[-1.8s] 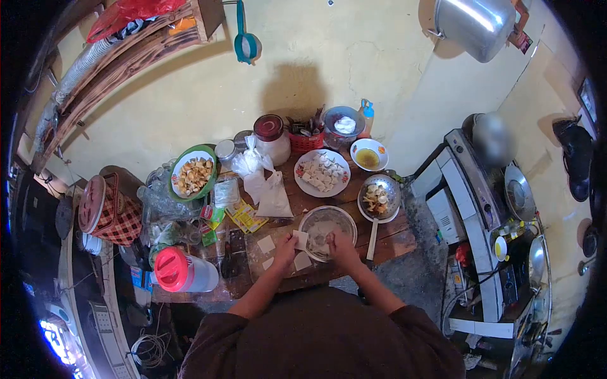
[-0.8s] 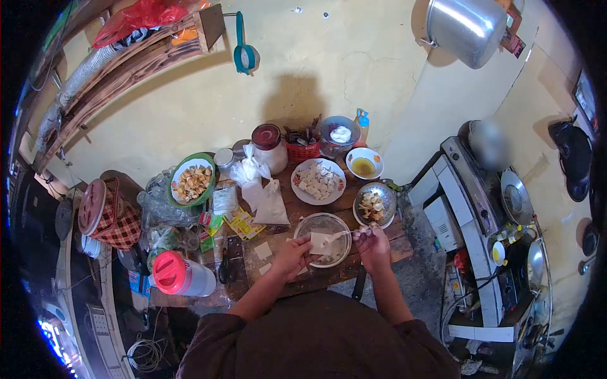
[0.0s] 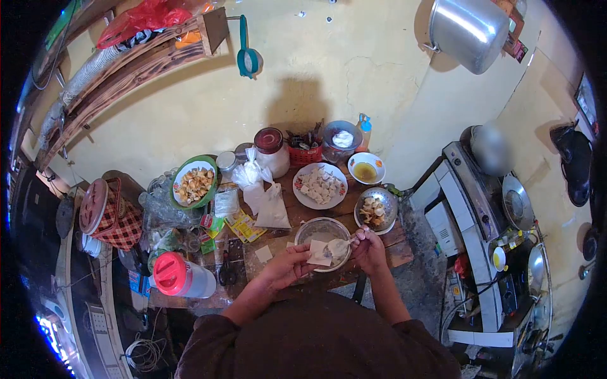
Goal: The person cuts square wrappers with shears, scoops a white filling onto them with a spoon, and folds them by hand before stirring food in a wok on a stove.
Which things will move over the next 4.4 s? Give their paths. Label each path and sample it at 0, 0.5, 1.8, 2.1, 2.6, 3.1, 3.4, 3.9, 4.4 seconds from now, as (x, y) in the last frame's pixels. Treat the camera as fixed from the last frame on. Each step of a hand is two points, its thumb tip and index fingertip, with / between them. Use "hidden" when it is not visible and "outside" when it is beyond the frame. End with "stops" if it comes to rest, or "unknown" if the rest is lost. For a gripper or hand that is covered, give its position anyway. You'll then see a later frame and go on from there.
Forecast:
metal spoon: (345, 244) (314, 263) (312, 272) stops
square dough wrapper: (320, 252) (301, 240) (324, 256) (326, 255) (328, 258) (331, 251) (334, 244) (299, 183) hidden
left hand: (308, 252)/(317, 246) (290, 237)/(297, 232) (308, 262)/(311, 254) (316, 263)/(316, 257) (322, 262)/(317, 257) (326, 255)/(320, 242) (328, 242)/(325, 232) (297, 184)/(295, 181) (296, 196)/(295, 191)
right hand: (366, 231)/(365, 230) (321, 265)/(317, 259) (336, 262)/(336, 257) (333, 265)/(336, 258) (334, 261)/(339, 253) (335, 255)/(341, 247) (336, 251)/(342, 240) (339, 253)/(342, 243) (331, 263)/(324, 250)

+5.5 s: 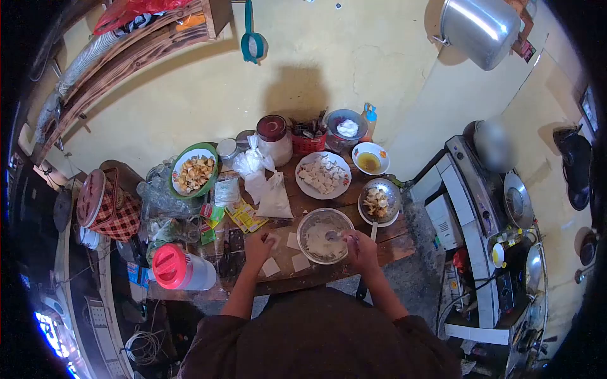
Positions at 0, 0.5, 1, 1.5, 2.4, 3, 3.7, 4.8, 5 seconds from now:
metal spoon: (338, 237) (319, 249) (320, 247) (336, 233) (349, 236) (342, 237) (342, 238) (322, 262) (322, 262)
square dough wrapper: (273, 241) (301, 239) (299, 238) (315, 240) (314, 245) (322, 247) (318, 250) (313, 248) (312, 246)
left hand: (272, 243)/(267, 236) (296, 234)/(299, 234) (295, 235)/(298, 233) (307, 239)/(312, 233) (306, 246)/(314, 240) (314, 246)/(320, 240) (309, 249)/(317, 241) (303, 246)/(312, 237) (302, 242)/(310, 234)
right hand: (350, 238)/(347, 234) (324, 250)/(325, 246) (338, 236)/(333, 244) (371, 225)/(364, 225) (374, 225)/(370, 225) (366, 224)/(362, 225) (367, 223)/(364, 224) (332, 249)/(327, 235) (332, 249)/(328, 238)

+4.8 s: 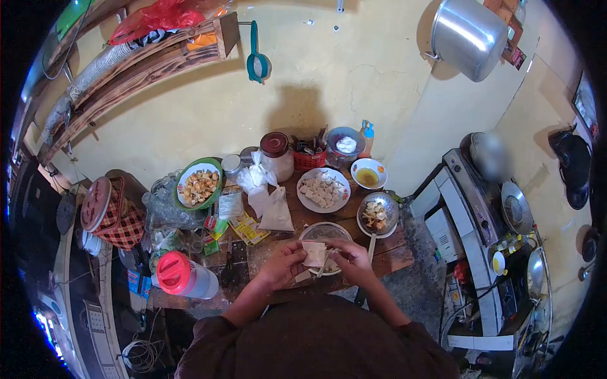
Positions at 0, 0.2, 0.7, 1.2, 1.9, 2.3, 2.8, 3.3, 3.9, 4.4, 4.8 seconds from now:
square dough wrapper: (314, 254) (313, 252) (314, 250) (318, 250) (320, 244) (324, 245) (326, 253) (335, 257) (332, 284) (280, 314) (276, 332)
left hand: (304, 252)/(313, 245) (303, 249)/(310, 241) (304, 249)/(310, 239) (309, 249)/(314, 239) (311, 246)/(315, 234) (314, 249)/(318, 235) (315, 252)/(318, 237) (317, 259)/(319, 236) (318, 291)/(321, 283) (272, 317)/(270, 312) (270, 331)/(266, 325)
right hand: (332, 255)/(327, 241) (331, 255)/(327, 245) (334, 255)/(330, 243) (335, 261)/(325, 246) (342, 263)/(331, 247) (340, 263)/(327, 248) (339, 259)/(339, 249) (348, 266)/(348, 260) (345, 290)/(344, 284) (288, 319)/(293, 312) (281, 336)/(292, 328)

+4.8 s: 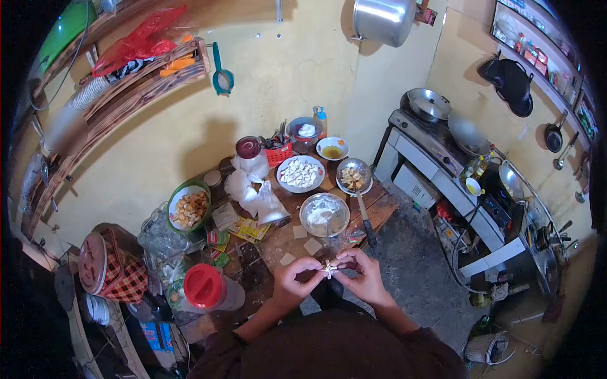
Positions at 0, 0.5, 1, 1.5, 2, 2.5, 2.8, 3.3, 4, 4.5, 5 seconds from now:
square dough wrapper: (329, 269) (332, 207) (290, 179) hidden hidden hidden hidden hidden hidden hidden hidden
metal spatula with wooden handle: hidden hidden hidden hidden (526, 221) (526, 221) (526, 221) (526, 221) (529, 199) (516, 199) (527, 195)
left hand: (324, 273)/(318, 267) (328, 209)/(323, 204) (296, 185)/(292, 182) (344, 188)/(341, 183) (423, 271)/(422, 268) (481, 285)/(479, 283) (430, 277)/(431, 274) (480, 237)/(477, 236) (481, 254)/(478, 254) (474, 264)/(471, 264) (463, 261)/(460, 260)
right hand: (335, 271)/(341, 256) (356, 220)/(361, 204) (377, 198)/(377, 191) (393, 227)/(395, 226) (446, 296)/(446, 295) (495, 323)/(496, 323) (511, 296)/(511, 298) (529, 241)/(532, 240) (538, 214)/(537, 209) (527, 202)/(525, 202) (537, 201)/(535, 197)

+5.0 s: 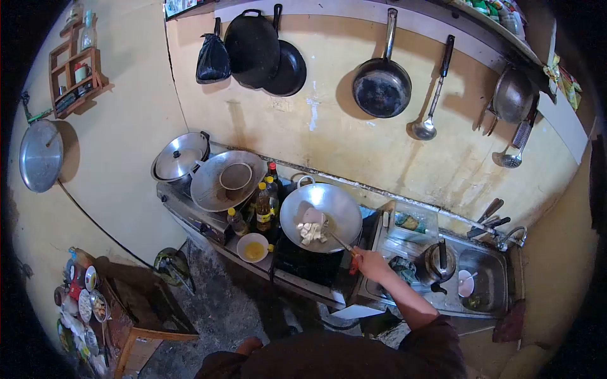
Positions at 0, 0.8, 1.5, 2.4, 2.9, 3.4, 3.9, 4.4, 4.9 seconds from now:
metal spatula with wooden handle: (338, 241) (350, 230) (333, 241) (336, 240) (327, 238) (343, 225) (330, 218) (355, 237) (339, 229)
right hand: (356, 255)/(352, 245) (353, 242)/(349, 240) (349, 261)/(345, 253) (345, 248)/(345, 251) (345, 256)/(340, 249) (357, 250)/(357, 240) (347, 242)/(349, 234) (382, 261)/(374, 250) (356, 257)/(355, 245)

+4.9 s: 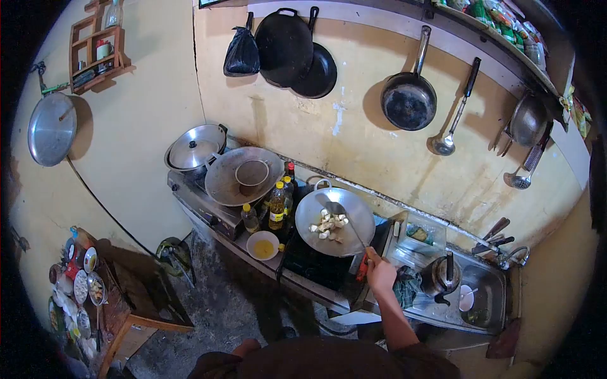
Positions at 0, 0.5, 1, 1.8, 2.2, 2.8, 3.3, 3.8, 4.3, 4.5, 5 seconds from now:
metal spoon: hidden hidden hidden hidden hidden (66, 330) (74, 327) (64, 319) (54, 314) (56, 315) (69, 325)
square dough wrapper: hidden hidden hidden hidden hidden hidden (72, 347) (79, 348) (78, 350) (79, 350) (63, 326)
metal spatula with wooden handle: (357, 234) (366, 245) (379, 266) (379, 279) (379, 279) hidden hidden hidden hidden hidden hidden
left hand: (260, 351)/(258, 347) (246, 346)/(244, 346) (242, 303)/(241, 302) (228, 338)/(227, 334) (186, 374)/(185, 371) (80, 356)/(84, 355) (87, 346)/(86, 343) (87, 347)/(87, 345) (87, 348)/(85, 346) (88, 348)/(87, 347) (73, 327)/(75, 326)
right hand: (372, 262)/(372, 250) (385, 281)/(386, 267) (395, 300)/(400, 291) (308, 378)/(320, 374) outside (122, 336)/(125, 335) (86, 336)/(83, 334) (72, 319)/(71, 316) (65, 313)/(64, 311) (67, 313)/(67, 310) (76, 322)/(78, 322)

